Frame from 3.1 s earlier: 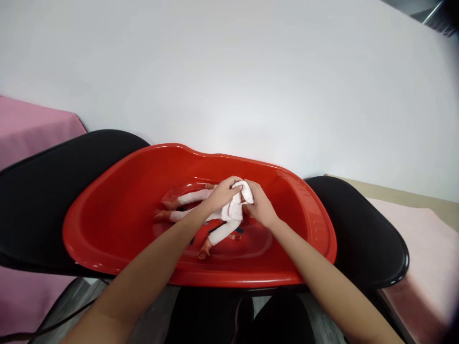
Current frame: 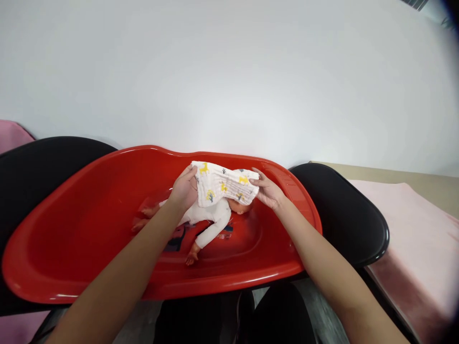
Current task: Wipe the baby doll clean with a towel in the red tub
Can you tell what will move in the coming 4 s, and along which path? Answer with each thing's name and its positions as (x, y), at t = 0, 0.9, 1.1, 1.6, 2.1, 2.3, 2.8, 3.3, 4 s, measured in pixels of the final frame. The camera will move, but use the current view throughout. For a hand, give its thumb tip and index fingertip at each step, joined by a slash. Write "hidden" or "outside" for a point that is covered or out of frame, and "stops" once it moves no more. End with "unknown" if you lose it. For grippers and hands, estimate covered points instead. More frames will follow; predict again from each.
left hand: (199, 166)/(199, 166) (207, 183)/(211, 175) (207, 182)/(211, 178) (206, 174)/(201, 180) (205, 166)/(203, 176) (198, 162)/(197, 175) (199, 164)/(199, 178) (199, 165)/(202, 177) (192, 168)/(193, 181)
right hand: (249, 181)/(250, 168) (244, 194)/(241, 183) (248, 193)/(240, 187) (247, 182)/(251, 184) (244, 182)/(238, 181) (242, 183)/(238, 184) (247, 173)/(243, 180) (249, 170)/(242, 178) (246, 173)/(245, 180)

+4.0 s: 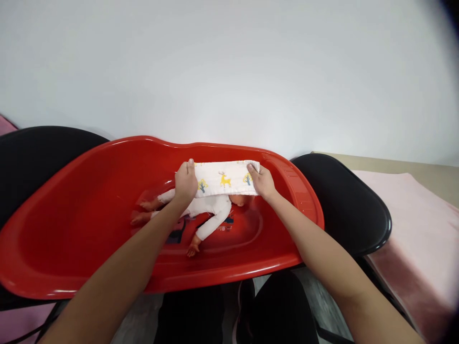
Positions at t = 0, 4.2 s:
white towel with yellow prints: (225, 178) (269, 170)
left hand: (190, 160)/(191, 173) (216, 212)/(226, 199)
right hand: (246, 164)/(245, 172) (286, 158)/(275, 164)

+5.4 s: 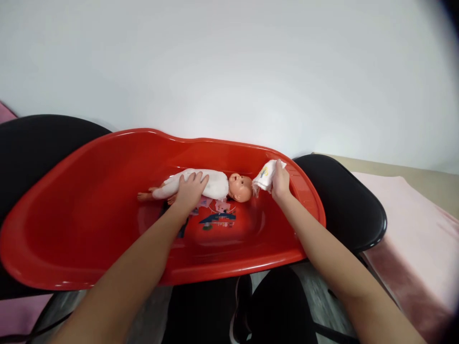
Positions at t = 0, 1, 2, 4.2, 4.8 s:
white towel with yellow prints: (267, 175) (205, 200) (213, 195) (211, 201) (230, 202)
left hand: (201, 186)/(209, 177) (197, 176)/(201, 173) (200, 176)/(204, 158) (192, 171)/(198, 167) (193, 171)/(198, 165)
right hand: (278, 159)/(269, 167) (202, 199)/(201, 206) (227, 191)/(223, 190) (194, 197)/(194, 202) (220, 204)/(217, 205)

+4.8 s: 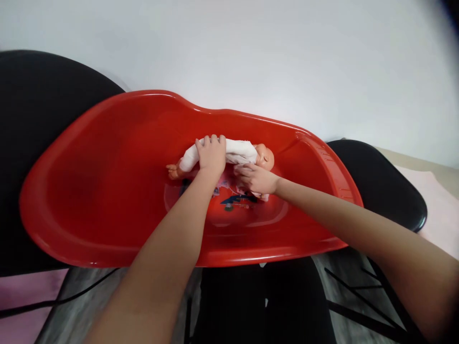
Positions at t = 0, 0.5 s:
right hand: (244, 185)/(239, 186) (261, 173)/(249, 173)

